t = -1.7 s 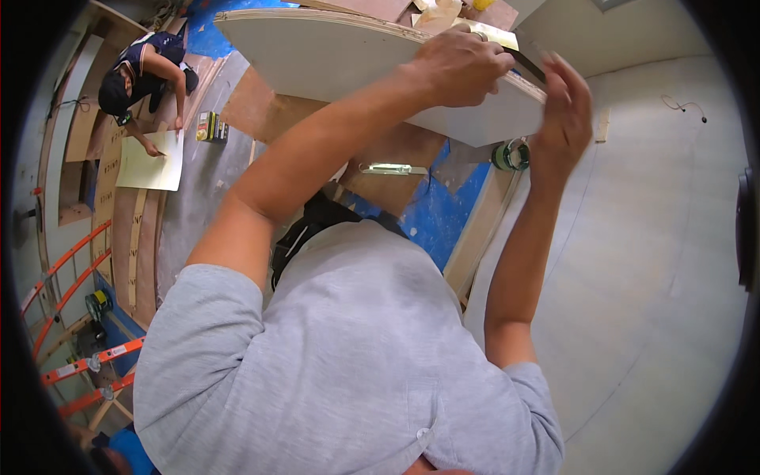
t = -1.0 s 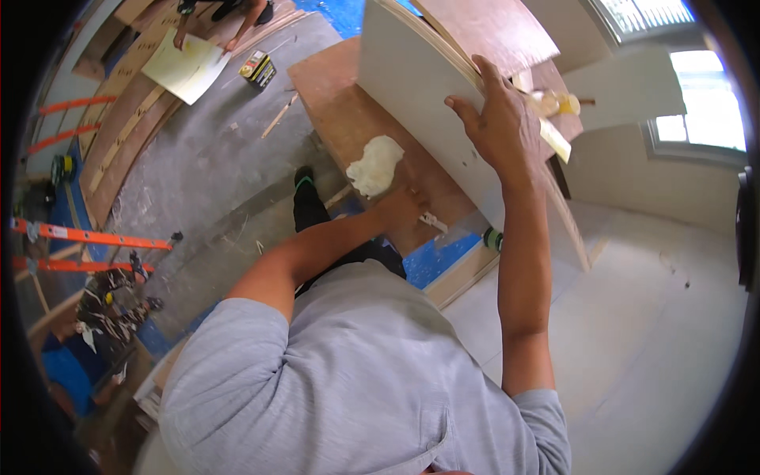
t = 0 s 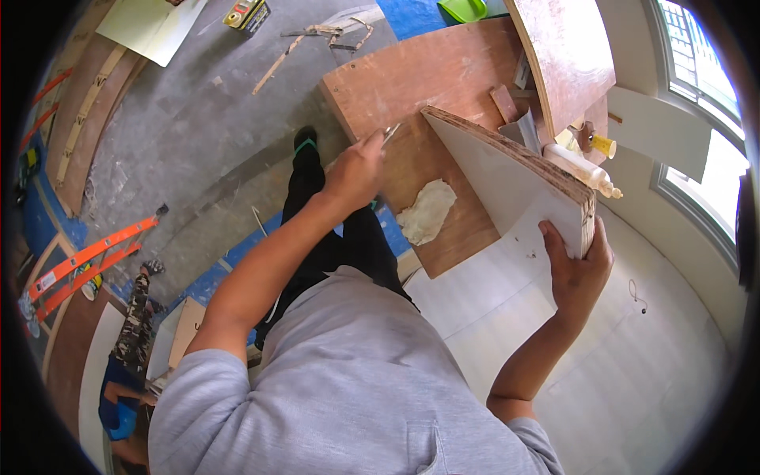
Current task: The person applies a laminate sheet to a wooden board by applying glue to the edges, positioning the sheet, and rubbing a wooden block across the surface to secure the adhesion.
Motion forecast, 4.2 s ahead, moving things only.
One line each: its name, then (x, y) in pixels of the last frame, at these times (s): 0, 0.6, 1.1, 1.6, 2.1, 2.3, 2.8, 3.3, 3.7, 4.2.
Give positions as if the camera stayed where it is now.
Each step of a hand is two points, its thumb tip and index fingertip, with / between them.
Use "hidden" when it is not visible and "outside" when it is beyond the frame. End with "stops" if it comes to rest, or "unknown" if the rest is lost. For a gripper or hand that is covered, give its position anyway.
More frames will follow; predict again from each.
laminated plywood board: (513, 184) (516, 178) (504, 158) (493, 146) (497, 145) (498, 146) (497, 146) (498, 145) (500, 149) (503, 150)
metal utility knife: (382, 138) (399, 128) (403, 127) (407, 118) (405, 113) (406, 115) (407, 118) (407, 120) (405, 123) (394, 131)
left hand: (381, 155)/(379, 146) (390, 152)/(409, 116) (388, 149)/(394, 123) (400, 143)/(393, 126) (383, 153)/(404, 111) (382, 159)/(406, 118) (388, 158)/(411, 118) (388, 156)/(411, 119) (387, 155)/(408, 121) (378, 164)/(400, 126)
right hand: (545, 225)/(568, 219) (544, 221)/(587, 181) (544, 189)/(548, 149) (541, 189)/(547, 163) (542, 195)/(544, 161) (542, 197)/(543, 160) (538, 194)/(542, 160) (539, 195)/(540, 164) (539, 201)/(537, 164) (538, 205)/(537, 164)

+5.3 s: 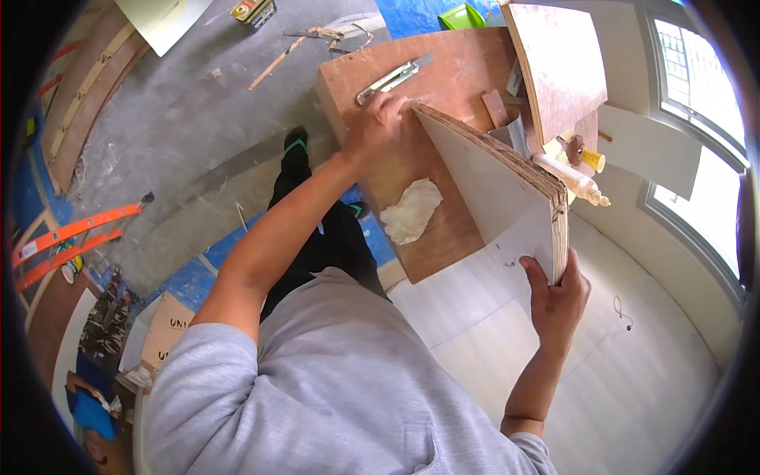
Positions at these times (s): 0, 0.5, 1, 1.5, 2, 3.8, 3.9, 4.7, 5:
laminated plywood board: (499, 190) (571, 303) (571, 372) (579, 380) (575, 329) (532, 316) (533, 316) (525, 282) (529, 296)
left hand: (397, 115)/(404, 96) (473, 132)/(511, 147) (608, 275)/(609, 299) (650, 358)/(644, 351) (616, 365)/(632, 322) (536, 309)/(552, 296) (538, 312)/(553, 297) (563, 274)/(568, 244) (575, 141)/(591, 102)
right hand: (527, 263)/(551, 247) (578, 369)/(586, 366) (572, 401)/(584, 385) (571, 397)/(583, 381) (575, 361)/(578, 344) (552, 332)/(556, 325) (552, 333)/(556, 325) (558, 310)/(566, 289) (560, 312)/(562, 292)

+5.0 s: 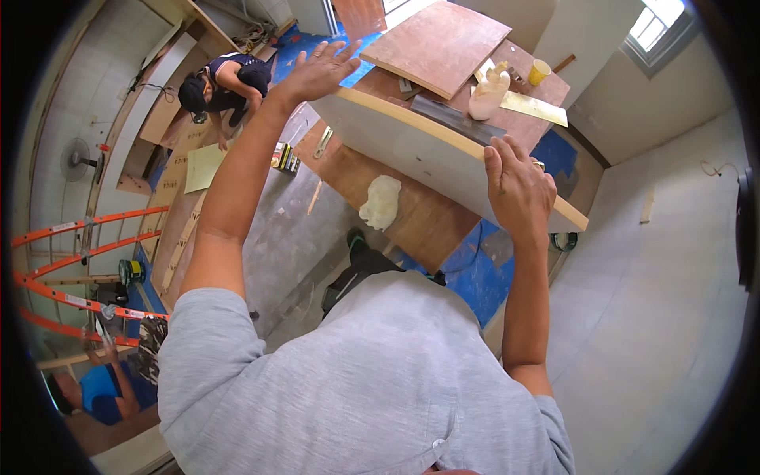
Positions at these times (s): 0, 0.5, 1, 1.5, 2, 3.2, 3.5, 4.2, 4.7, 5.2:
laminated plywood board: (433, 160) (435, 153) (429, 157) (451, 161) (458, 162) (445, 151) (438, 154) (392, 224) (398, 172) (414, 203)
left hand: (353, 65)/(356, 44) (505, 125)/(501, 94) (363, 48)/(353, 37) (455, 141)/(455, 124) (446, 131)/(452, 118) (320, 78)/(316, 63) (265, 49)/(283, 57) (297, 141)/(306, 136) (271, 97)/(304, 94) (314, 134)/(329, 133)
right hand: (494, 148)/(500, 142) (493, 144)/(499, 157) (482, 152)/(501, 163) (482, 164)/(491, 144) (484, 162)/(492, 141) (548, 194)/(561, 174) (550, 207)/(583, 186) (535, 295)/(530, 275) (552, 274)/(557, 252) (510, 246)/(519, 231)

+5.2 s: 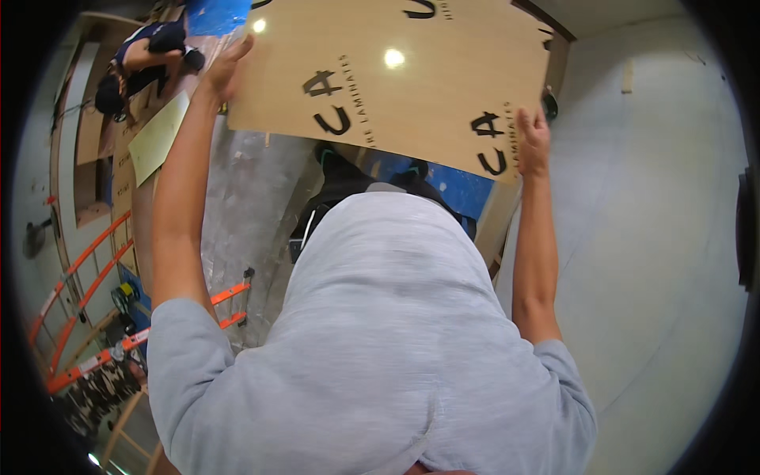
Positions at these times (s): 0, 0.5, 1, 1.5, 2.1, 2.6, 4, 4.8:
laminated plywood board: (398, 77) (388, 88) (389, 86) (394, 93) (384, 86) (386, 82) (390, 82) (384, 84)
long wooden block: outside outside outside outside outside outside (418, 30) (336, 161)
left hand: (250, 35)/(268, 32) (276, 51)/(283, 53) (297, 39)/(296, 48) (208, 117)/(223, 117) (293, 113)/(305, 101) (294, 107)/(303, 98) (353, 145)/(344, 150) (349, 160)/(331, 161)
right hand: (521, 109)/(524, 94) (492, 133)/(495, 121) (494, 142)/(493, 134) (488, 141)/(491, 133) (499, 130)/(483, 135) (490, 135)/(479, 149) (484, 95)/(470, 103) (371, 61)/(357, 37)

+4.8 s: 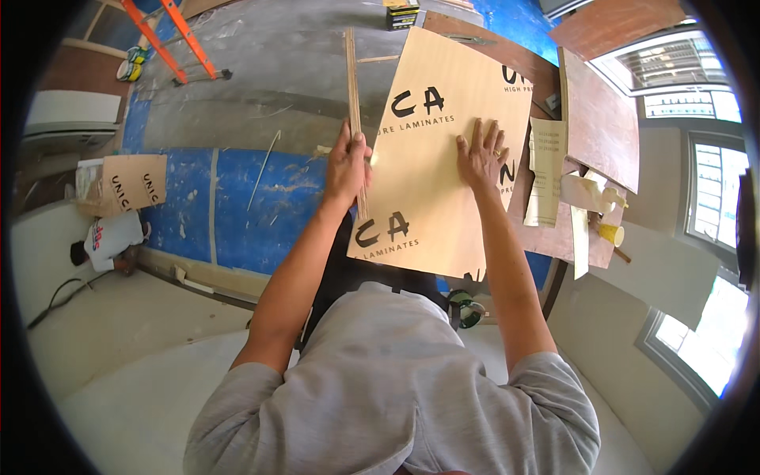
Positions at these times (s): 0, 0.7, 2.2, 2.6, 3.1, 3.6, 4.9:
long wooden block: (355, 125) (370, 127) (366, 126) (364, 121) (349, 127) (369, 158) (348, 175)
left hand: (359, 135)/(354, 119) (380, 102)/(380, 101) (390, 110)/(382, 110) (388, 105)/(378, 99) (347, 142)/(344, 127) (372, 163)/(368, 145) (359, 182)/(352, 165)

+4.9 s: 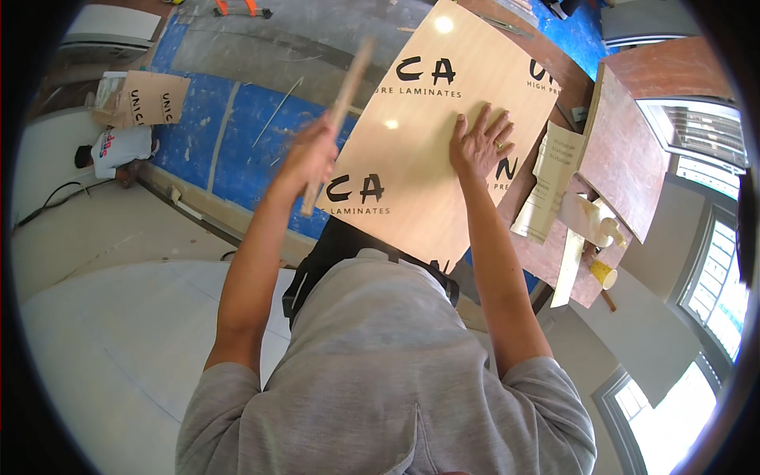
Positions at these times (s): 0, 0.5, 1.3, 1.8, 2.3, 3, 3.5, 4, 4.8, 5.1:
long wooden block: (335, 125) (332, 153) (324, 176) (311, 165) (313, 196) (312, 218) (286, 222) (300, 245) (298, 252) (297, 251)
left hand: (341, 133)/(342, 117) (322, 143)/(328, 129) (326, 172)/(328, 159) (310, 171)/(310, 154) (313, 196)/(315, 177) (303, 224)/(304, 206) (289, 239)/(291, 221) (286, 255)/(287, 239) (282, 254)/(285, 239) (291, 261)/(295, 244)

